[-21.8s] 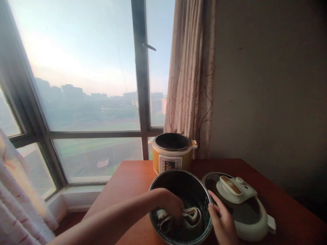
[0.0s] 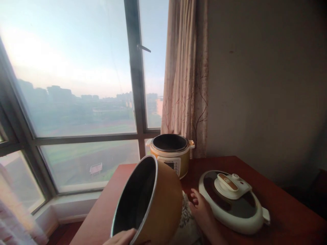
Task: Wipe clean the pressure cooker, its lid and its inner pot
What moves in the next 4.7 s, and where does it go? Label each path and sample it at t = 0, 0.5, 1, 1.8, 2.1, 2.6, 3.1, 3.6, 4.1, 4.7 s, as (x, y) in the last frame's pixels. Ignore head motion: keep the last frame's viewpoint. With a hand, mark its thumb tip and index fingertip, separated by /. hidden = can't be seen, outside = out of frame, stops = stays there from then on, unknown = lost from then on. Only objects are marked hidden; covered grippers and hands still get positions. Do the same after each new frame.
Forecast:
orange inner pot with black lining: hidden hidden (177, 210) (173, 174) (172, 135) (172, 131) (170, 138) (170, 145) (170, 147) (171, 151)
yellow and white pressure cooker body: (171, 155) (171, 155) (171, 155) (171, 155) (171, 155) (171, 155) (171, 155) (169, 165) (170, 167) (171, 173)
right hand: (190, 200)/(190, 190) (209, 187)/(205, 183) (203, 194)/(199, 185) (201, 154)/(198, 147) (196, 122)/(194, 117) (190, 121)/(189, 118) (184, 130)/(186, 130) (184, 142)/(186, 141) (184, 143)/(187, 144) (190, 148)/(189, 149)

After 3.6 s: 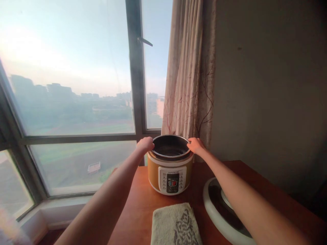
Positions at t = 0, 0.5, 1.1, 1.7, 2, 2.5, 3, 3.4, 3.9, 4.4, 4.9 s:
orange inner pot with black lining: (171, 148) (171, 150) (173, 154) (173, 154) (173, 155) (173, 155) (173, 155) (173, 155) (173, 155) hidden hidden
yellow and white pressure cooker body: (171, 171) (171, 174) (173, 181) stops
white and brown cooker lid: (230, 210) (230, 210) (230, 210) (230, 210) (230, 210) (241, 213) (244, 212) (252, 175) (184, 153) (169, 155) (171, 154)
left hand: (156, 144)/(152, 144) (152, 146)/(154, 145) (152, 149)/(154, 147) (146, 147)/(147, 144) (139, 171)/(141, 170) (151, 188)/(148, 181) (152, 191)/(149, 181) (137, 164)/(141, 163) (144, 152)/(147, 148) stops
right hand: (186, 144)/(189, 143) (187, 146)/(189, 147) (194, 152)/(192, 153) (194, 150)/(192, 147) (215, 164)/(213, 160) (228, 189)/(232, 185) (235, 187)/(235, 185) (247, 149)/(247, 148) (184, 134)/(186, 129) (164, 137)/(170, 137) (165, 137)/(171, 136)

